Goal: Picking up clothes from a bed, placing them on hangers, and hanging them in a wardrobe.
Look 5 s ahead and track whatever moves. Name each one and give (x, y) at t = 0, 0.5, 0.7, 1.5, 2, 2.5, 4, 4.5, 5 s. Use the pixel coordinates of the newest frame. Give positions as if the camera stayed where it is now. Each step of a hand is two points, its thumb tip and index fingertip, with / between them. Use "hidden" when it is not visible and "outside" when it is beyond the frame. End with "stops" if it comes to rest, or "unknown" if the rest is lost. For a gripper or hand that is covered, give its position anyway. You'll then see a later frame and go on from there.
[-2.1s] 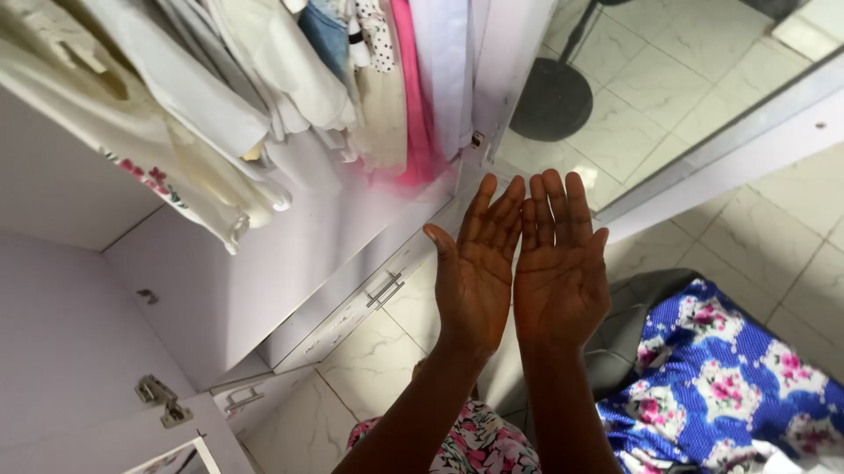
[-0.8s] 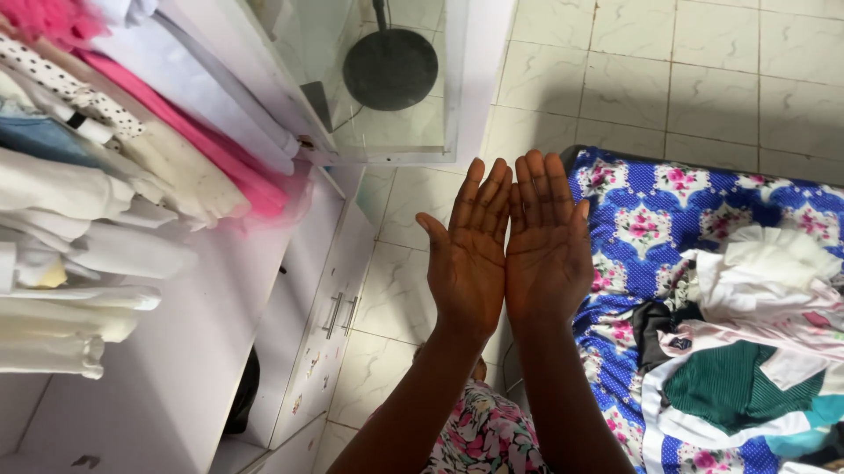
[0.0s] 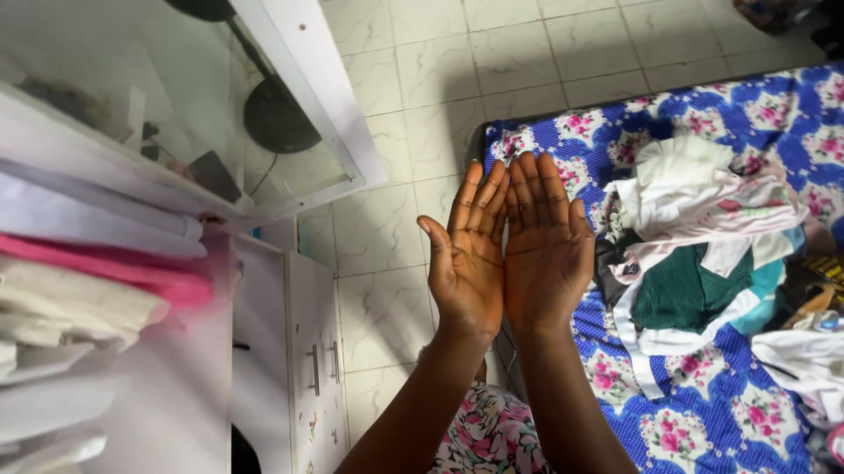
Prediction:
white tulle dress: (673, 178) (673, 178) (673, 178) (673, 178) (673, 178) (673, 178) (673, 178) (673, 178) (643, 194)
left hand: (418, 221)/(478, 163) (414, 219)/(489, 178) (423, 226)/(501, 193) (544, 314)/(624, 287) (618, 361)/(705, 347) (683, 379)/(757, 385) (685, 237)/(722, 256) (624, 273)/(627, 271) (612, 253)/(616, 245)
right hand: (582, 205)/(543, 158) (585, 240)/(556, 185) (595, 269)/(566, 208) (728, 412)/(684, 315) outside/(772, 385) outside/(813, 435) (776, 328)/(752, 290) (636, 294)/(635, 284) (628, 258)/(640, 253)

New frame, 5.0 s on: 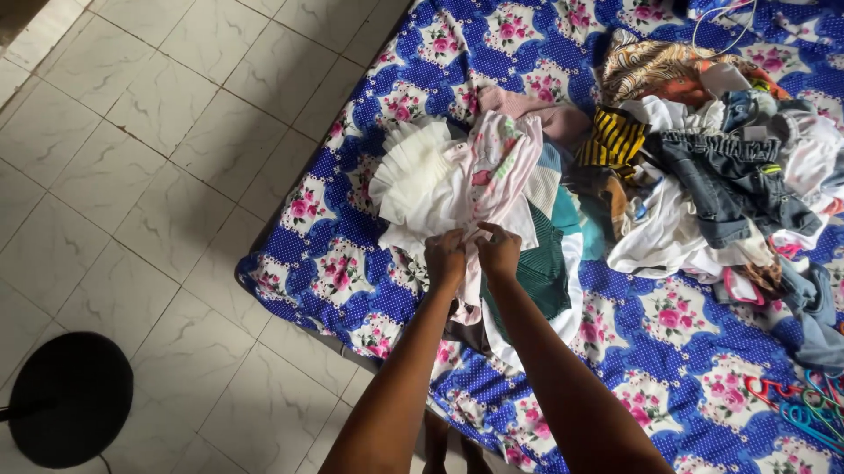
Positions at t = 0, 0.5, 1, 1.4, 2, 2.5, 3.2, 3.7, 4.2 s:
white tulle dress: (425, 184) (434, 187) (438, 186) (448, 217) (550, 287) (677, 439) outside outside outside
pale pink printed garment: (498, 178) (520, 189) (510, 173) stops
left hand: (463, 243)/(459, 230) (455, 238)/(452, 239) (435, 201)/(448, 200) (406, 179)/(452, 167) (464, 242)/(492, 235) (622, 392)/(612, 324) outside outside outside
right hand: (478, 241)/(484, 223) (532, 242)/(551, 229) (470, 237)/(485, 189) (487, 190)/(496, 175) (629, 222)/(620, 210) (775, 379)/(773, 360) outside outside outside

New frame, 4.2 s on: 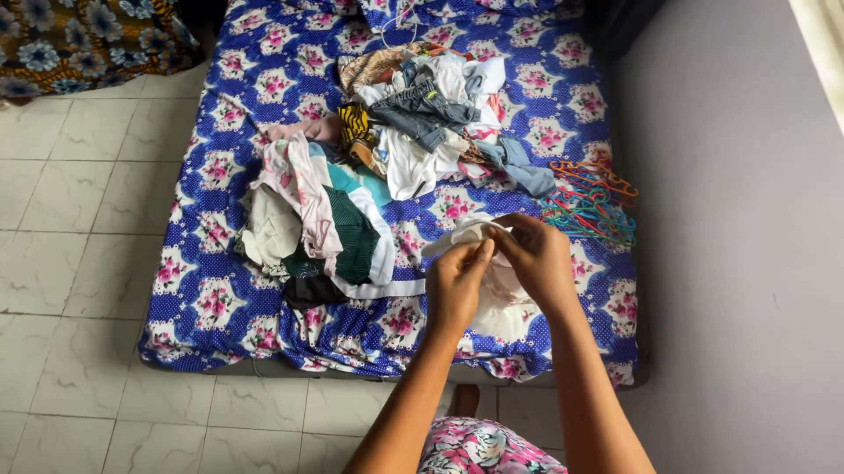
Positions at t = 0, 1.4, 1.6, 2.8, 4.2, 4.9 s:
white tulle dress: (493, 279) (504, 253) (536, 260) (502, 258) (522, 230) (513, 231)
left hand: (490, 244)/(494, 253) (474, 247)/(484, 246) (470, 236)/(501, 240) (475, 243)/(490, 239) (523, 214)/(535, 224) (508, 213)/(523, 224)
right hand: (493, 231)/(494, 225) (505, 247)/(508, 226) (499, 259)/(497, 235) (534, 254)/(524, 249) (584, 213)/(583, 207) (590, 211)/(592, 210)

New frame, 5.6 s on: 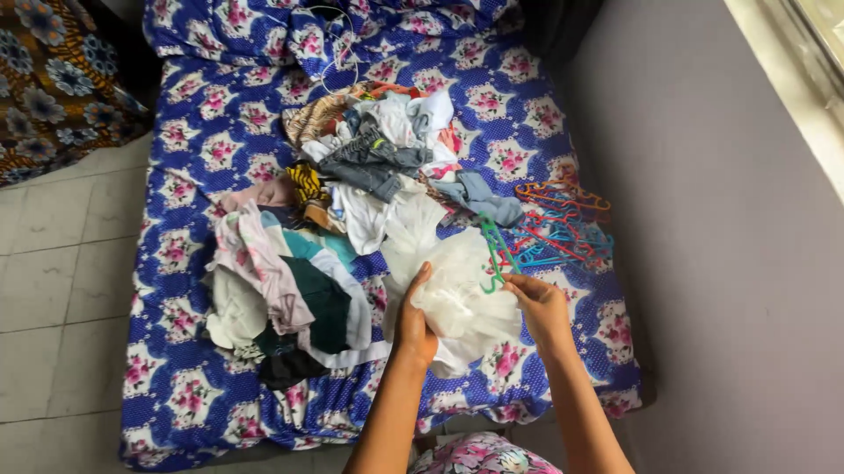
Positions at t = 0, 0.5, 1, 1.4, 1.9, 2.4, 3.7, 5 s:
white tulle dress: (448, 287) (425, 307) (416, 309) (424, 310) (441, 307) (452, 326) (464, 309) (443, 319)
green plastic hanger: (496, 253) (462, 239) (451, 271) hidden hidden hidden hidden hidden
left hand: (424, 271)/(438, 265) (442, 282)/(443, 277) (426, 287)/(434, 292) (397, 281)/(400, 291) (390, 295)/(396, 294) (421, 312)/(421, 309) (443, 343)/(421, 314) (423, 332)/(400, 360)
right hand: (506, 286)/(504, 278) (464, 308)/(469, 296) (460, 322)/(459, 303) (459, 328)/(476, 317) (511, 322)/(502, 314) (531, 276)/(488, 284) (504, 259)/(507, 235) (485, 269)/(486, 248)

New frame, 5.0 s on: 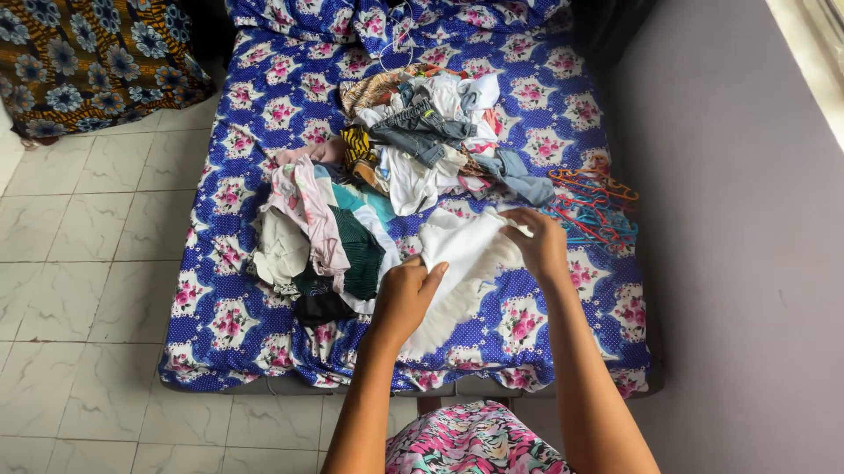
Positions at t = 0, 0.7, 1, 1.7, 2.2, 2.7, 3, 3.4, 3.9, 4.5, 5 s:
white tulle dress: (462, 266) (463, 265) (438, 286) (453, 315) (466, 307) (472, 295) (472, 273) (457, 251) (458, 255) (426, 248) (429, 254)
green plastic hanger: hidden (430, 245) (433, 241) (441, 223) (452, 224) (469, 230) (471, 231) (439, 217) (439, 228) (403, 223) (403, 231)
left hand: (445, 267)/(422, 292) (428, 265)/(432, 251) (434, 259)/(441, 247) (473, 248)/(448, 222) (496, 259)/(465, 225) (487, 253)/(461, 204) (451, 239)/(452, 230) (435, 221)/(431, 213) (426, 233)/(431, 218) (392, 231)/(391, 220) (397, 238)/(397, 224)
right hand: (502, 231)/(505, 212) (511, 236)/(521, 213) (454, 248)/(450, 244) (447, 256)/(453, 235) (469, 250)/(467, 238) (476, 243)/(476, 228) (467, 238)/(470, 225) (495, 267)/(505, 209) (504, 219)/(519, 197) (500, 269)/(488, 252) (486, 249)/(510, 200)

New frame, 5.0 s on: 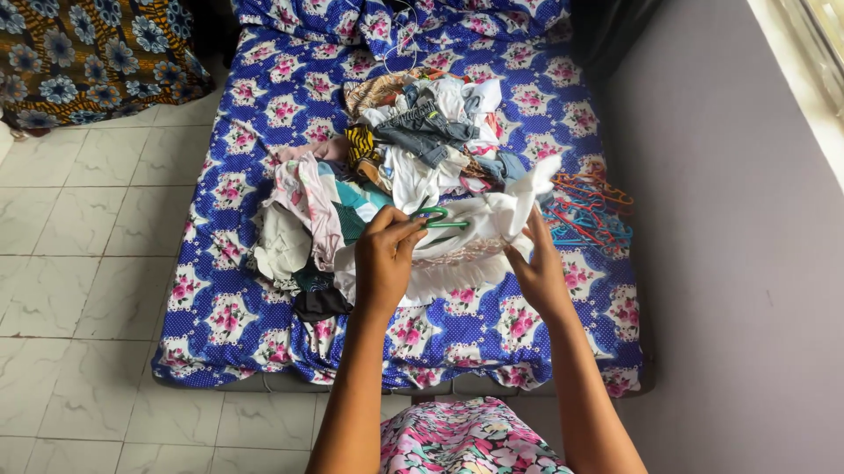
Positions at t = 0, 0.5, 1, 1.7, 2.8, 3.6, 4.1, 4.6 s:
white tulle dress: (451, 250) (459, 257) (464, 254) (472, 262) (461, 259) (478, 250) (484, 263) (472, 249)
green plastic hanger: (430, 225) (417, 217) (462, 225) (479, 222) (497, 203) (472, 202) (478, 202) (497, 201)
left hand: (424, 232)/(424, 218) (415, 222)/(411, 211) (452, 227)/(457, 209) (474, 223)/(471, 211) (441, 234)/(436, 197) (431, 219)/(433, 200) (435, 218)/(438, 202) (427, 222)/(434, 197)
right hand: (504, 248)/(530, 201) (525, 260)/(554, 219) (513, 231)/(518, 201) (495, 241)/(494, 214) (512, 211)/(508, 194) (549, 215)/(545, 196) (515, 221)/(513, 194) (511, 212)/(516, 199)

